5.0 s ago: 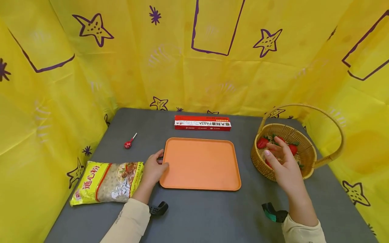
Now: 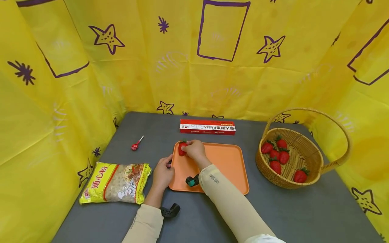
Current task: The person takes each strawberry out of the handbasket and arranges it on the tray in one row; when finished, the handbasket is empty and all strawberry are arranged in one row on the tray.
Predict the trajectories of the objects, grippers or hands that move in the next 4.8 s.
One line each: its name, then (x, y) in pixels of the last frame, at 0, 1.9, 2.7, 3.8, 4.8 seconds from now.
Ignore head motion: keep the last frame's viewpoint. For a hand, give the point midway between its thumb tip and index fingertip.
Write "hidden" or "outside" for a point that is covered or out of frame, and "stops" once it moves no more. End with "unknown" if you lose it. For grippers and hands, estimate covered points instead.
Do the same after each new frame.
red strawberry: (284, 157) (284, 156) hidden (198, 149) (189, 150)
right hand: (181, 148) (286, 151) unknown

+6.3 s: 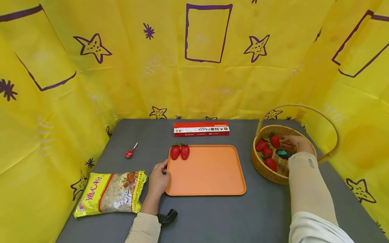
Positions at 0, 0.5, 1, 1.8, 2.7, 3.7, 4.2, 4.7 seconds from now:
red strawberry: (275, 142) (274, 141) (275, 141) (252, 143) (196, 153) stops
right hand: (281, 139) (272, 140) (274, 140) (252, 139) (194, 151) (220, 139) (274, 138) (271, 150)

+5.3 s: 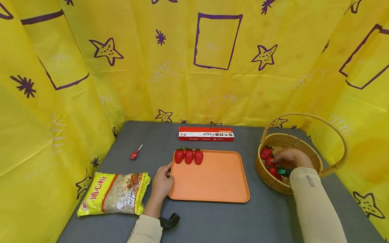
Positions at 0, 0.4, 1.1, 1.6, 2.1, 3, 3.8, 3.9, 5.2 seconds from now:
red strawberry: (270, 161) (272, 160) (279, 150) (235, 149) (214, 157) (207, 157) stops
red strawberry: (266, 153) (266, 153) (266, 153) (266, 153) (266, 153) (266, 153) (266, 153) (266, 153) (276, 146)
right hand: (274, 162) (273, 162) (281, 146) (235, 144) (213, 154) (208, 152) unknown

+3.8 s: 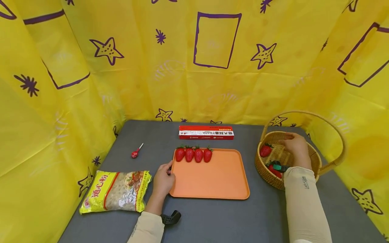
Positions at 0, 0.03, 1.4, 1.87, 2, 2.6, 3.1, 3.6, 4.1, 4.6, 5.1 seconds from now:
red strawberry: (266, 151) (266, 151) (275, 144) (271, 144) (259, 144) (218, 156) stops

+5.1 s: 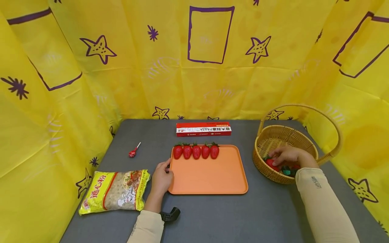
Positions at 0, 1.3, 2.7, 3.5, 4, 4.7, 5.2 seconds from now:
red strawberry: (272, 164) (267, 144) (222, 152) stops
red strawberry: (296, 172) (296, 172) (296, 172) hidden hidden (278, 167) (272, 165)
right hand: (271, 163) (267, 143) (222, 149) (275, 140) unknown

